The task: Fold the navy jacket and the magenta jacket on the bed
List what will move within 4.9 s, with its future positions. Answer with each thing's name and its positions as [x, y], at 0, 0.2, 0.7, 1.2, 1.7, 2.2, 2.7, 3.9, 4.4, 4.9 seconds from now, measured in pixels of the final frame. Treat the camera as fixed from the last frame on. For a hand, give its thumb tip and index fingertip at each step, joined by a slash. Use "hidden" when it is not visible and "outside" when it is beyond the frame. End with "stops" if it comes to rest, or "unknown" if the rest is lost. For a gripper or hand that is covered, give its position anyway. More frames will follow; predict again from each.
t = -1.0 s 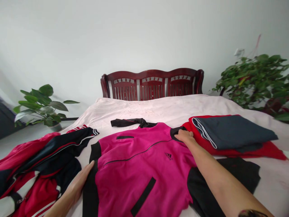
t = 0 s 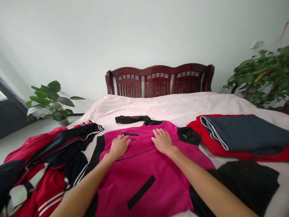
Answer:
magenta jacket with black sleeves: [147, 163] [146, 162] [146, 163] [144, 165] [144, 169] [144, 166] [144, 166] [144, 166] [145, 164] [146, 162]
left hand: [129, 140]/[128, 136] [129, 139]/[127, 133] [127, 144]/[127, 137] [116, 185]/[118, 168] [112, 209]/[121, 189] [137, 202]/[138, 196] [135, 192]/[134, 195] [132, 185]/[135, 169] [129, 163]/[128, 157] [115, 146]/[115, 145]
right hand: [153, 137]/[154, 130] [148, 144]/[150, 136] [153, 148]/[155, 138] [154, 191]/[153, 171] [158, 187]/[158, 169] [160, 187]/[159, 170] [137, 214]/[128, 202] [141, 200]/[136, 197] [164, 170]/[166, 156] [164, 171]/[166, 157]

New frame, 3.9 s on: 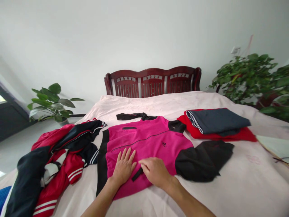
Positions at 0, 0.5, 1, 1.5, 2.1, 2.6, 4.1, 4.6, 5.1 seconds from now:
left hand: [134, 162]/[136, 151] [131, 146]/[130, 143] [119, 136]/[118, 136] [114, 130]/[114, 130] [124, 129]/[123, 127] [132, 142]/[133, 135] [114, 148]/[125, 150] [99, 150]/[110, 154] [103, 164]/[99, 167]
right hand: [141, 164]/[138, 165] [157, 151]/[160, 142] [158, 152]/[159, 142] [158, 152]/[159, 143] [158, 152]/[158, 143] [162, 155]/[161, 146] [178, 149]/[173, 142] [169, 143]/[165, 135] [174, 139]/[176, 142]

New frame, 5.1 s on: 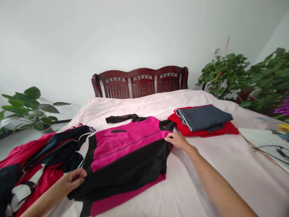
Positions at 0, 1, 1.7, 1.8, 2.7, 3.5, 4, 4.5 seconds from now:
magenta jacket with black sleeves: [130, 154] [131, 155] [130, 154] [130, 154] [131, 155] [131, 146] stops
left hand: [87, 177]/[84, 180] [90, 166]/[88, 162] [99, 174]/[100, 171] [111, 171]/[112, 169] [87, 216]/[98, 194] [92, 163]/[94, 160] [116, 161]/[124, 154] [137, 164]/[140, 155]
right hand: [165, 139]/[167, 141] [171, 171]/[160, 170] [157, 166]/[146, 147] [147, 174]/[140, 146] [181, 177]/[164, 158] [170, 132]/[170, 131] [164, 136]/[163, 134] [160, 125]/[158, 122]

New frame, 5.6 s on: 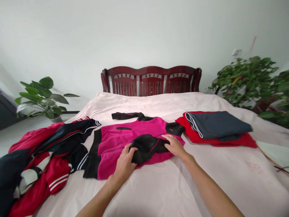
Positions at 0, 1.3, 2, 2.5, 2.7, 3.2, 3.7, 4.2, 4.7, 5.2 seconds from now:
magenta jacket with black sleeves: [136, 145] [136, 146] [135, 146] [136, 146] [136, 146] [137, 149] stops
left hand: [135, 161]/[138, 150] [96, 156]/[92, 159] [111, 160]/[111, 150] [104, 174]/[121, 160] [101, 173]/[119, 159] [118, 173]/[124, 160] [122, 175]/[130, 161] [101, 161]/[105, 154] [91, 167]/[88, 167] [81, 176]/[86, 170]
right hand: [167, 145]/[161, 135] [170, 140]/[167, 140] [150, 148]/[148, 140] [178, 143]/[184, 138] [180, 144]/[182, 142] [178, 140]/[176, 134] [176, 145]/[180, 139] [160, 150]/[159, 144] [155, 147]/[152, 144] [150, 149]/[149, 149]

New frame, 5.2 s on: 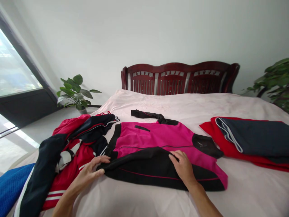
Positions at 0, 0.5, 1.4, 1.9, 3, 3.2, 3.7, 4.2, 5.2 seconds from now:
left hand: [105, 167]/[108, 162] [111, 167]/[113, 159] [113, 149]/[109, 151] [156, 168]/[150, 147] [141, 158]/[144, 155] [141, 158]/[145, 156] [145, 158]/[146, 161] [145, 161]/[147, 165] [112, 143]/[113, 145]
right hand: [171, 154]/[169, 152] [174, 154]/[171, 152] [174, 154]/[172, 150] [154, 169]/[151, 158] [159, 162]/[157, 162] [159, 163]/[157, 162] [161, 168]/[157, 162] [158, 161]/[156, 163] [164, 157]/[160, 154]

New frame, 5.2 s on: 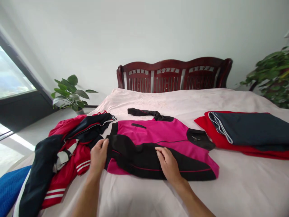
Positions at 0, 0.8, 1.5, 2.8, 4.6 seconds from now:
left hand: [108, 141]/[110, 143] [102, 147]/[102, 144] [133, 145]/[134, 136] [125, 122]/[125, 118] unknown
right hand: [159, 152]/[155, 149] [176, 155]/[177, 147] [164, 143]/[165, 135] [168, 141]/[170, 133] [141, 130]/[136, 129]

